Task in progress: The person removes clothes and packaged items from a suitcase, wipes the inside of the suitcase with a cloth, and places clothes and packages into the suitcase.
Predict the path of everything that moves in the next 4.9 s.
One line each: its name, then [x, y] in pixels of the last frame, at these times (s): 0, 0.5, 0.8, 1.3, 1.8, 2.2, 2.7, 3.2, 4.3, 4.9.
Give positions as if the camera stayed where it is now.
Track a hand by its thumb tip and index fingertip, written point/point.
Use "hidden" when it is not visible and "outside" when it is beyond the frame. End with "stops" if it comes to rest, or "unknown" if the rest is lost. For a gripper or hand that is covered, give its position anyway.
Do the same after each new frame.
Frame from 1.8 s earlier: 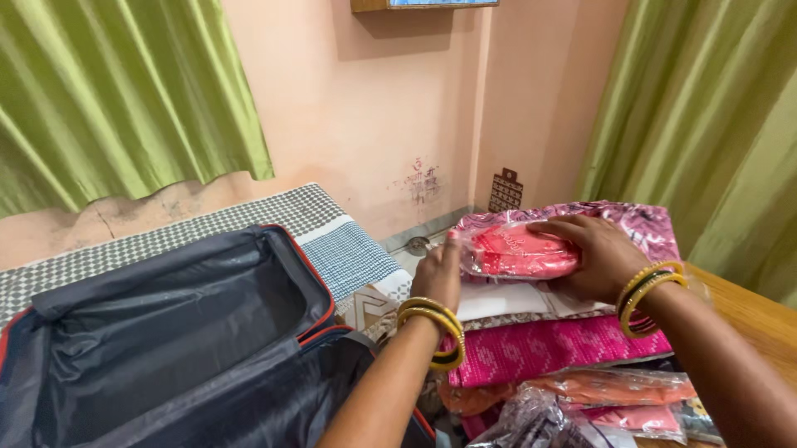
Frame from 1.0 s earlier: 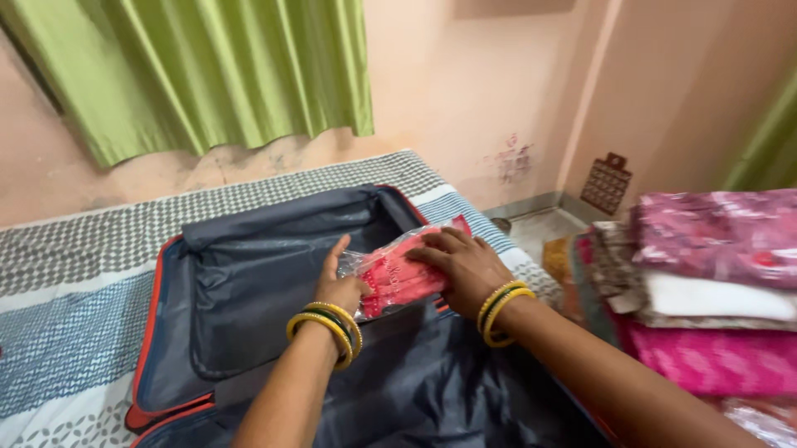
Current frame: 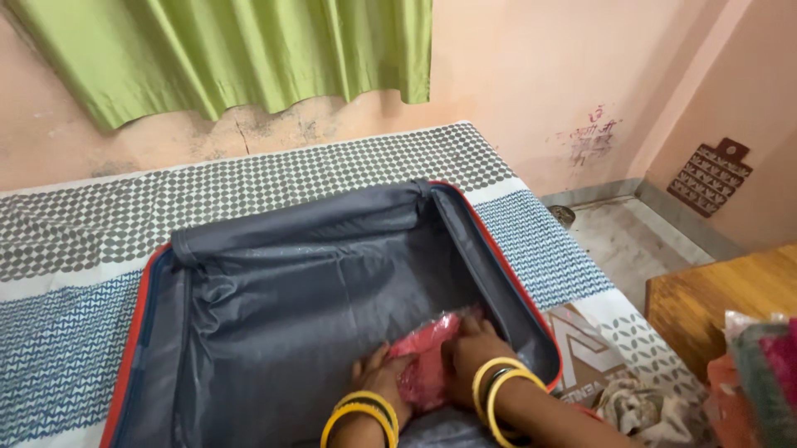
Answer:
red garment in clear plastic: [426, 357] [418, 390] [427, 380] stops
brown and white Lux Venus packet: [583, 350] [583, 350] [583, 350] [567, 335] [587, 280] [441, 318] [285, 371] [278, 400] [270, 399] [270, 399]
left hand: [411, 403]/[415, 353] [405, 395]/[396, 362] [525, 350]/[525, 305] [579, 385]/[567, 337] [588, 342]/[529, 259] [418, 337]/[397, 301] [258, 387]/[190, 353] [281, 434]/[271, 421] [577, 392]/[565, 350] outside
right hand: [446, 384]/[447, 366] [440, 394]/[439, 380] [530, 340]/[528, 317] [574, 373]/[610, 339] [626, 276]/[624, 249] [480, 286]/[487, 220] [339, 367]/[355, 301] [333, 414]/[321, 386] [663, 439]/[632, 364] outside

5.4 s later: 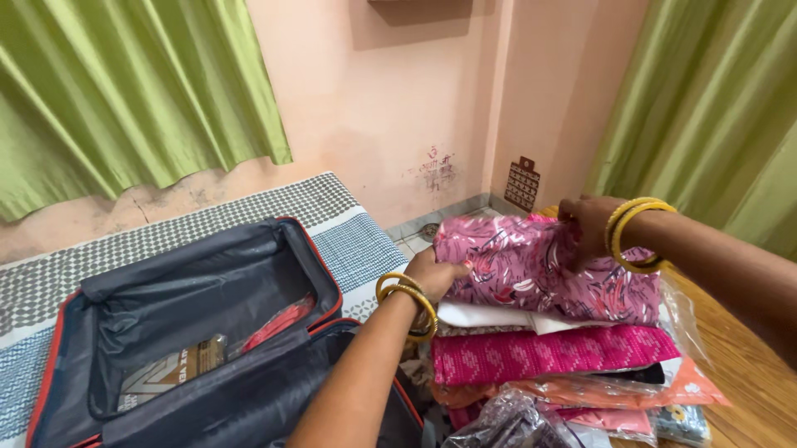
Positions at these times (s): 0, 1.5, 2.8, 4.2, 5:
pink-purple swirl-print garment: [542, 265] outside [285, 417] stops
folded white cloths: [517, 319] [517, 319] [517, 319] [521, 280] [556, 282]
small light pink cloth: hidden hidden hidden [559, 242] [730, 369]
left hand: [471, 270]/[467, 256] outside [271, 446]/[260, 414] [471, 278]/[451, 274] [482, 288]/[446, 297]
right hand: [571, 278]/[563, 219] [309, 413]/[318, 387] [304, 434]/[304, 387] [547, 267]/[581, 226] [636, 299]/[660, 249]

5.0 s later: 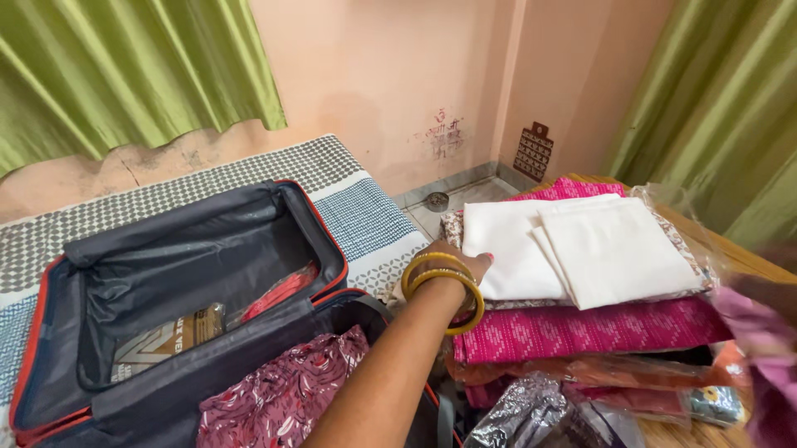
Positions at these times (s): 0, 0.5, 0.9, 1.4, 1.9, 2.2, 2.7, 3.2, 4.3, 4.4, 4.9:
folded white cloths: [573, 251] [519, 254] [406, 297] [136, 398] [243, 439] outside outside outside outside outside outside
left hand: [491, 258]/[452, 267] [437, 241]/[438, 248] [337, 306]/[351, 288] [130, 411]/[165, 381] outside outside outside outside outside outside outside
right hand: [660, 269]/[688, 215] [604, 295]/[587, 229] [511, 297]/[487, 268] [313, 369]/[291, 349] [319, 385]/[350, 361] [282, 413]/[306, 389] [221, 434]/[254, 393] [215, 427]/[246, 384] outside outside outside

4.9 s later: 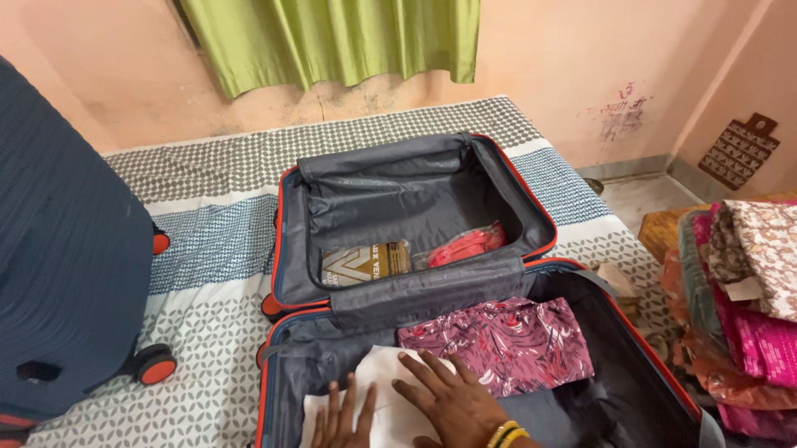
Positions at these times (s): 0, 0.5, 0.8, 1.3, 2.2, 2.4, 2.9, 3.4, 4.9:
pink-purple swirl-print garment: [501, 345] [501, 345] [495, 344] [491, 308] [441, 385] [398, 384] [391, 388] [390, 356] [394, 381]
folded white cloths: [380, 404] [374, 408] [385, 411] [399, 408] [481, 440] [481, 440] [481, 440] [481, 440] hidden
left hand: [364, 420]/[368, 391] [353, 419]/[362, 381] [417, 438]/[409, 382] [413, 412]/[412, 377] [378, 386]/[365, 380] [335, 413]/[305, 406] [448, 435]/[431, 370] [312, 282]/[304, 275] [394, 405]/[378, 368]
right hand: [424, 443]/[406, 385] [416, 440]/[399, 399] [479, 392]/[452, 335] [534, 283]/[521, 261] [500, 369]/[474, 343] [458, 347]/[436, 324] [473, 370]/[462, 334] [442, 331]/[430, 292] [405, 403]/[409, 346]

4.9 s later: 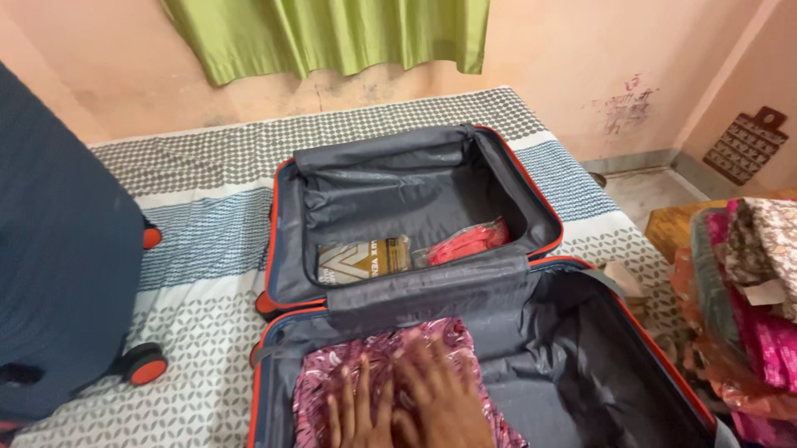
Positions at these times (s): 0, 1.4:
pink-purple swirl-print garment: [392, 386] [501, 327]
left hand: [392, 408]/[376, 370] outside/[702, 248]
right hand: [403, 408]/[409, 349] outside

